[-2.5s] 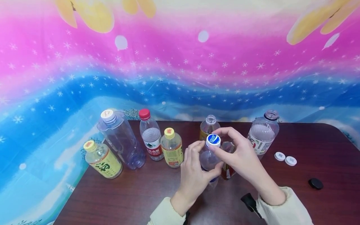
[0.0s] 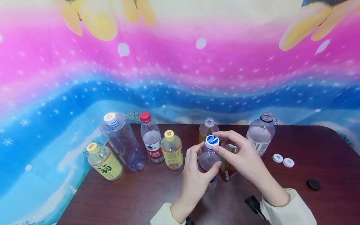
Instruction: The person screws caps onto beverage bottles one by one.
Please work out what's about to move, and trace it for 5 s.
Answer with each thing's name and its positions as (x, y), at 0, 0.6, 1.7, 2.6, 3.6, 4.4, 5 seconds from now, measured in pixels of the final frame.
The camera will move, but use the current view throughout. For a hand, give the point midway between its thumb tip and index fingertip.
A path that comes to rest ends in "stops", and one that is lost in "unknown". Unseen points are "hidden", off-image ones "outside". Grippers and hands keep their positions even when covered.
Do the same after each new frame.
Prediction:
clear Pepsi bottle with blue label: (209, 162) (197, 168) (144, 160) stops
blue and white Pepsi cap: (212, 141) (196, 147) (133, 138) stops
white cap with QR code: (289, 162) (289, 162) (289, 162) (286, 161) (286, 162) (288, 161) (292, 147)
left hand: (214, 154) (199, 158) (139, 149) (140, 147) (134, 150) (209, 161) (229, 153)
right hand: (214, 142) (265, 128) (296, 155) (291, 161) (291, 163) (292, 162) (300, 146)

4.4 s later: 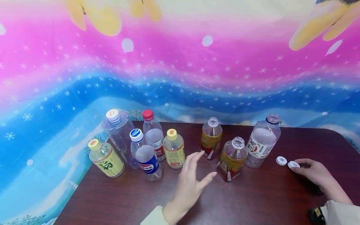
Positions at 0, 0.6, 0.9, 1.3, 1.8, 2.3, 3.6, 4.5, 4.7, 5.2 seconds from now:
tea bottle with gold and red label: (232, 160) (232, 160) (233, 159) (233, 159) (227, 163) (216, 166) (214, 167) stops
white cap with QR code: (294, 165) (301, 151) (299, 143) (294, 139) (280, 141) (253, 146) (220, 148) stops
left hand: (211, 162) (232, 154) (236, 150) (238, 152) (232, 155) (223, 159) (220, 161) stops
right hand: (297, 165) (305, 149) (302, 142) (297, 139) (281, 141) (254, 145) (221, 146) (219, 150) stops

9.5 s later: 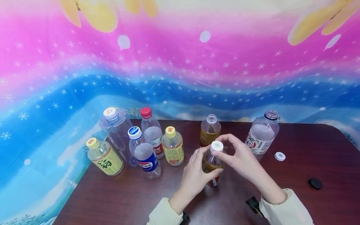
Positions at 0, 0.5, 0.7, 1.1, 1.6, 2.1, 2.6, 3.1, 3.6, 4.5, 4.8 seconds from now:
tea bottle with gold and red label: (212, 163) (212, 163) (212, 163) (213, 164) (214, 163) (227, 155) (232, 151) stops
white cap with QR code: (217, 146) (217, 147) (217, 147) (217, 147) (219, 146) (230, 138) (236, 133) stops
left hand: (218, 158) (218, 158) (218, 158) (218, 158) (216, 161) (226, 154) (233, 149) (232, 148) (212, 140) (210, 130) (211, 131)
right hand: (216, 147) (215, 147) (216, 147) (216, 147) (223, 142) (301, 128) (287, 151) (284, 154) (283, 157) (283, 157) (287, 155)

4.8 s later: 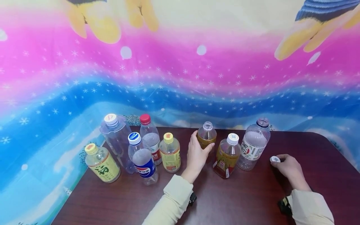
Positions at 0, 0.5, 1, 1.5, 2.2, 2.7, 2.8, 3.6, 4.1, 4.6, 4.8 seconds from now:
tea bottle with gold and red label: (206, 139) (203, 141) (199, 154) (207, 163) (208, 166) stops
white cap with QR code: (275, 160) (281, 149) (285, 135) (256, 131) (217, 147) (213, 148) stops
left hand: (207, 137) (205, 139) (202, 151) (209, 161) (211, 164) stops
right hand: (279, 160) (284, 150) (288, 134) (258, 132) (217, 147) (213, 149) (213, 150) (212, 150) (212, 148) (213, 150) (210, 148)

